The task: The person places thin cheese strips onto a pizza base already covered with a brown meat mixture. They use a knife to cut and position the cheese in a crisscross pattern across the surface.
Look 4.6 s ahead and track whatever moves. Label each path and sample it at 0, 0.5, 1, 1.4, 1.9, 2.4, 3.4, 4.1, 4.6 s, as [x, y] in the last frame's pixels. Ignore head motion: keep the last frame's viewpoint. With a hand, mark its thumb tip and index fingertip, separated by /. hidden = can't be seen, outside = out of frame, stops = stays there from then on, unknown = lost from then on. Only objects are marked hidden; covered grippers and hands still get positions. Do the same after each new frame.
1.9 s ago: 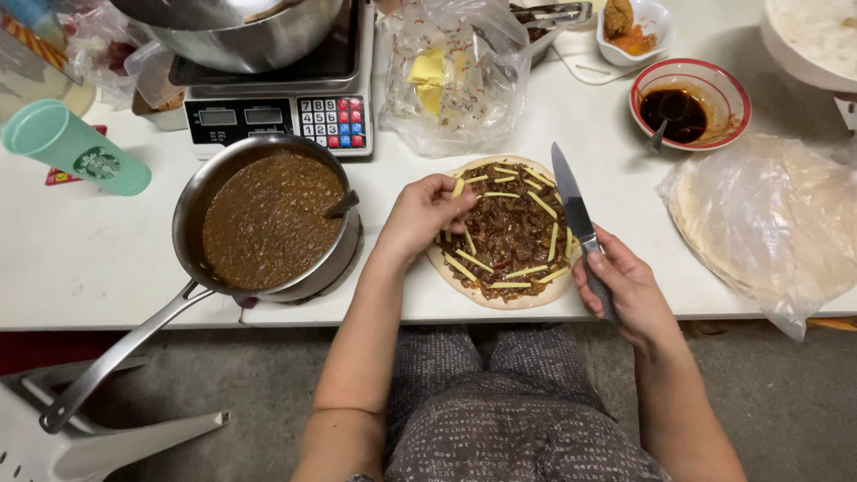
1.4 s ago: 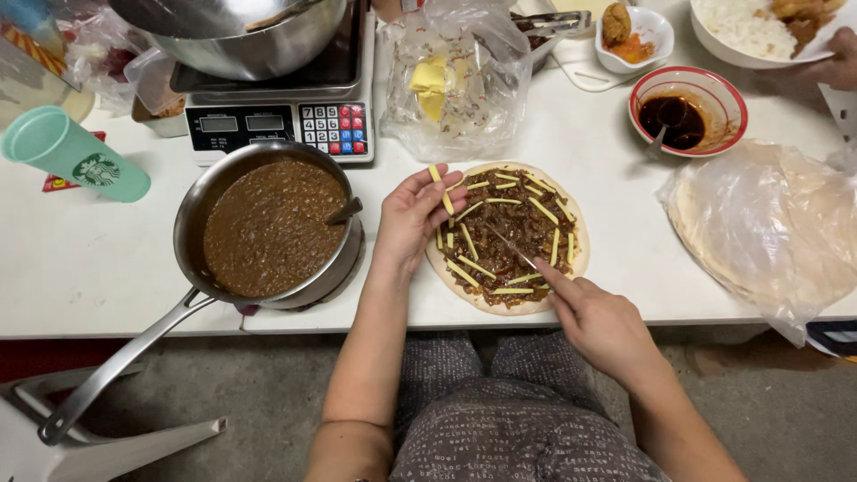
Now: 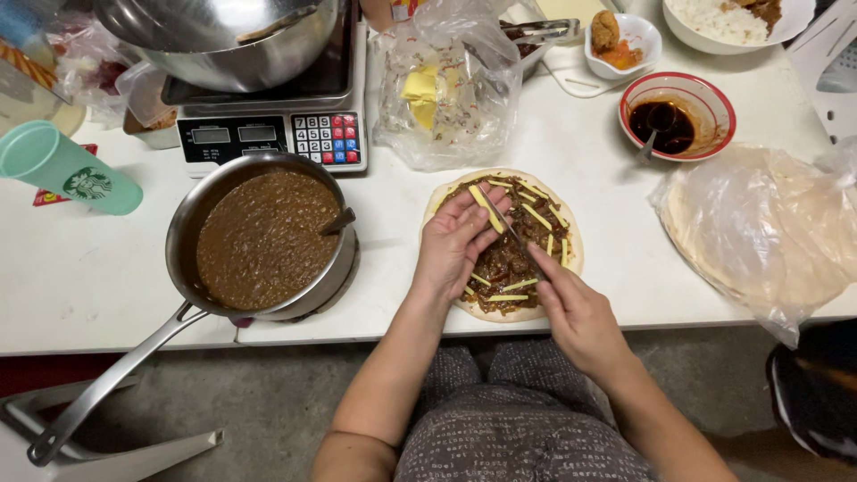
steel kitchen knife: [517, 237] [511, 234] [507, 230] [512, 249] [566, 248] [569, 250] [515, 239] [520, 241] [589, 245]
narrow yellow cheese slice: [486, 209] [489, 211] [478, 206] [470, 204] [468, 216] [463, 213] [495, 207] [502, 211] [517, 210]
left hand: [484, 208]/[489, 185] [489, 210]/[493, 190] [477, 206]/[480, 184] [474, 200]/[480, 188] [476, 223]/[470, 218] [463, 222]/[464, 214] [491, 204]/[499, 181] [496, 208]/[505, 184] [511, 218]/[516, 204]
right hand: [540, 286]/[533, 247] [529, 282]/[522, 242] [528, 278]/[521, 238] [542, 278]/[521, 244] [583, 270]/[568, 239] [586, 276]/[569, 245] [527, 287]/[525, 247] [533, 282]/[528, 244] [588, 275]/[595, 240]

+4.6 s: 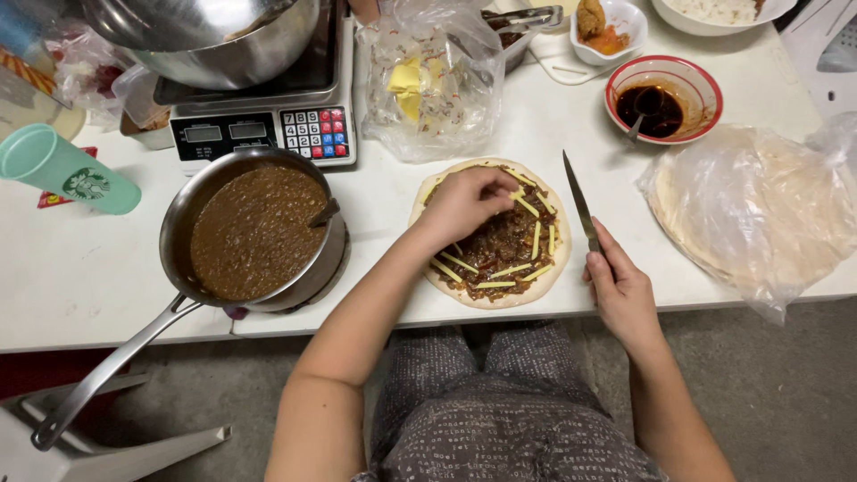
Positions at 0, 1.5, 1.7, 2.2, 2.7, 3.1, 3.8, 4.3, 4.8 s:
steel kitchen knife: [589, 228] [543, 244] [540, 248] [564, 240] [590, 227] [592, 230] [594, 227] [606, 223] [613, 218]
narrow yellow cheese slice: [516, 195] hidden [513, 224] [498, 213] [505, 239] [510, 257] [497, 254] stops
left hand: [510, 205]/[514, 190] [505, 197]/[517, 184] [497, 201]/[508, 190] [495, 209]/[499, 200] [488, 245]/[489, 238] [506, 263]/[516, 254] [465, 226]/[493, 211] [414, 76]/[420, 61] [421, 74]/[391, 78]
right hand: [589, 257]/[595, 222] [569, 272]/[546, 241] [567, 272]/[542, 246] [582, 263]/[559, 241] [606, 249]/[588, 228] [606, 248]/[588, 226] [608, 247]/[592, 227] [621, 245]/[600, 221] [630, 240]/[605, 216]

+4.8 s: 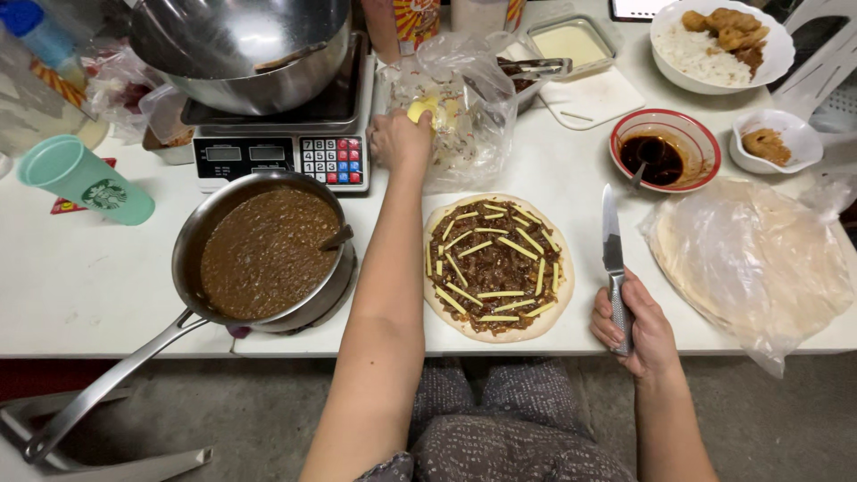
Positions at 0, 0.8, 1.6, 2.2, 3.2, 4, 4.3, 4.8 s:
steel kitchen knife: [613, 261] [553, 257] [524, 235] [539, 242] [611, 224] [592, 240] [596, 237] [594, 244]
small yellow cheese block: [422, 110] [461, 196] [474, 206] [487, 205] [386, 125] hidden hidden hidden
wide yellow cheese slice: hidden hidden hidden [523, 211] [624, 177] [607, 187] stops
left hand: [434, 108]/[403, 110] [464, 190]/[466, 176] [496, 207]/[493, 190] [508, 203]/[507, 184] [408, 104]/[388, 102] [407, 209]/[414, 201] [409, 190]/[409, 193] [458, 222]/[459, 215]
right hand: [630, 285]/[606, 258] [563, 293]/[563, 253] [540, 280]/[534, 240] [551, 275]/[543, 236] [597, 271]/[616, 238] [579, 283]/[599, 249] stops

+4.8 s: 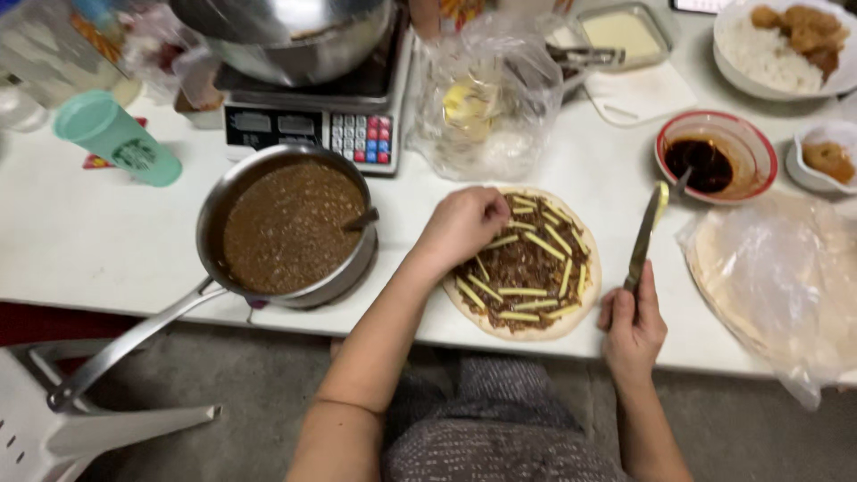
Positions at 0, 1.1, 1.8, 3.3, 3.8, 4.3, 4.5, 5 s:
steel kitchen knife: [639, 252] [640, 237] [608, 224] [474, 199] [480, 181] [534, 175] [544, 185] [555, 189]
steel saucepan of meat sauce: [287, 225] [287, 225] [287, 225] [317, 203] [351, 193] [354, 192] [346, 195] [313, 206]
wide yellow cheese slice: [662, 199] [649, 176] [612, 169] [458, 124] [465, 106] [535, 94] [549, 109] [562, 113]
left hand: [499, 217]/[500, 210] [457, 272]/[428, 227] [370, 328]/[354, 311] [252, 256]/[213, 259] [270, 232]/[240, 219] [311, 269]/[301, 269] [283, 259]/[280, 261] [222, 227]/[226, 225]
right hand: [622, 293]/[646, 261] [611, 274]/[625, 259] [582, 269]/[594, 247] [459, 249]/[472, 242] [464, 235]/[477, 228] [506, 226]/[518, 223] [517, 237]/[527, 232] [527, 239]/[537, 234]

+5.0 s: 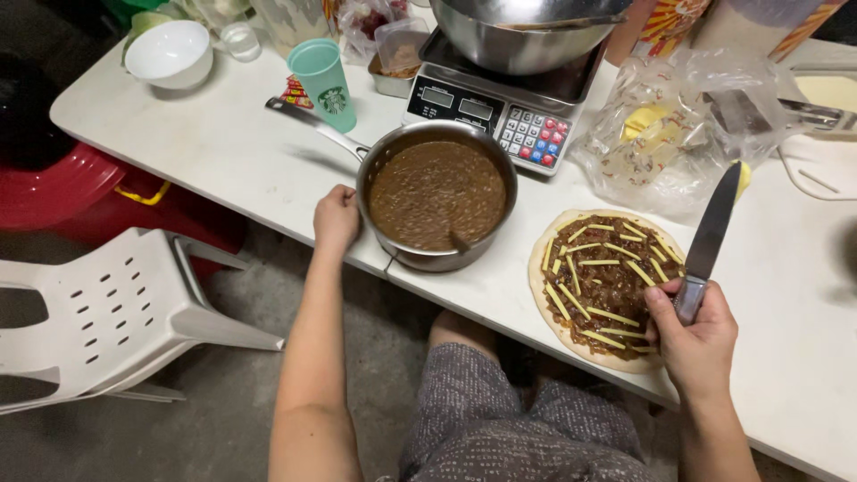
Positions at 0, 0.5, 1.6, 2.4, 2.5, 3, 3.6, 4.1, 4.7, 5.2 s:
steel kitchen knife: [704, 252] [656, 244] [474, 155] [732, 288] [727, 286] [681, 273] [666, 268] [604, 269] [565, 317] [566, 302]
steel saucepan of meat sauce: [437, 194] [431, 197] [394, 191] [381, 191] stops
pizza base with meat topping: [611, 288] [611, 288] [611, 288] [605, 291] [603, 291] [567, 275] [548, 265] stops
wide yellow cheese slice: [743, 177] [670, 172] [447, 97] [751, 228] [748, 226] [697, 211] [672, 205] [591, 222] [534, 252] [536, 259]
left hand: [355, 188]/[357, 188] [352, 189]/[350, 192] [335, 279]/[321, 272] [510, 277]/[500, 251] [512, 277]/[502, 253] [473, 255]/[471, 240] [464, 295]/[467, 276] [508, 292]/[510, 256] [528, 267]/[542, 248] [534, 259]/[540, 236]
right hand: [653, 293]/[665, 291] [618, 289]/[627, 290] [472, 209]/[488, 192] [692, 321]/[707, 327] [685, 320]/[700, 326] [644, 308]/[660, 312] [633, 303]/[646, 308] [615, 319]/[609, 326] [594, 332]/[574, 361] [583, 330]/[583, 323]

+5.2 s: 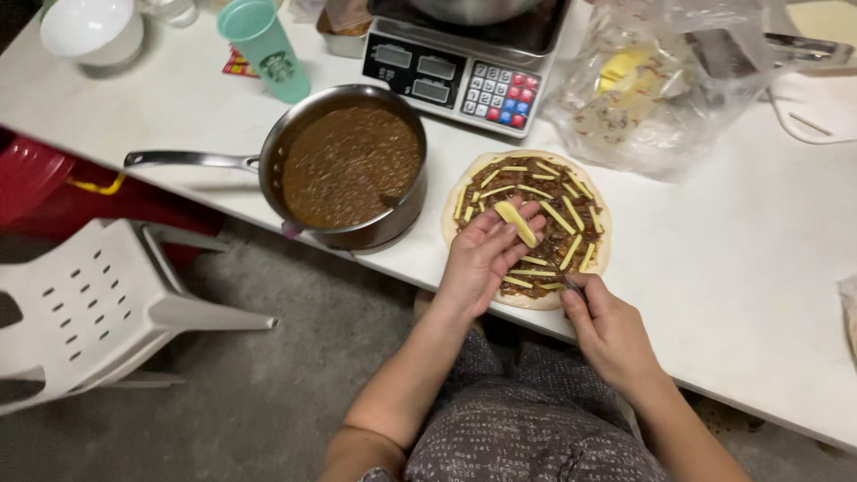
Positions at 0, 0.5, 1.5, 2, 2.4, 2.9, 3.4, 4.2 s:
steel kitchen knife: [549, 265] [543, 265] [539, 278] [635, 251] [627, 252] [556, 245] [544, 248] [548, 269]
wide yellow cheese slice: [516, 224] [509, 229] [492, 222] [503, 206] [506, 210] [508, 219] stops
left hand: [513, 224]/[519, 199] [511, 228]/[517, 207] [498, 220]/[506, 205] [501, 214]/[503, 203] [494, 211]/[507, 205] [508, 210]/[514, 185] [518, 213]/[522, 185] [520, 213]/[529, 193]
right hand: [566, 292]/[566, 285] [557, 297]/[561, 286] [562, 298]/[541, 319] [640, 272]/[614, 281] [635, 273]/[608, 284] [570, 296]/[565, 263] [554, 297]/[551, 254] [566, 295]/[555, 259]

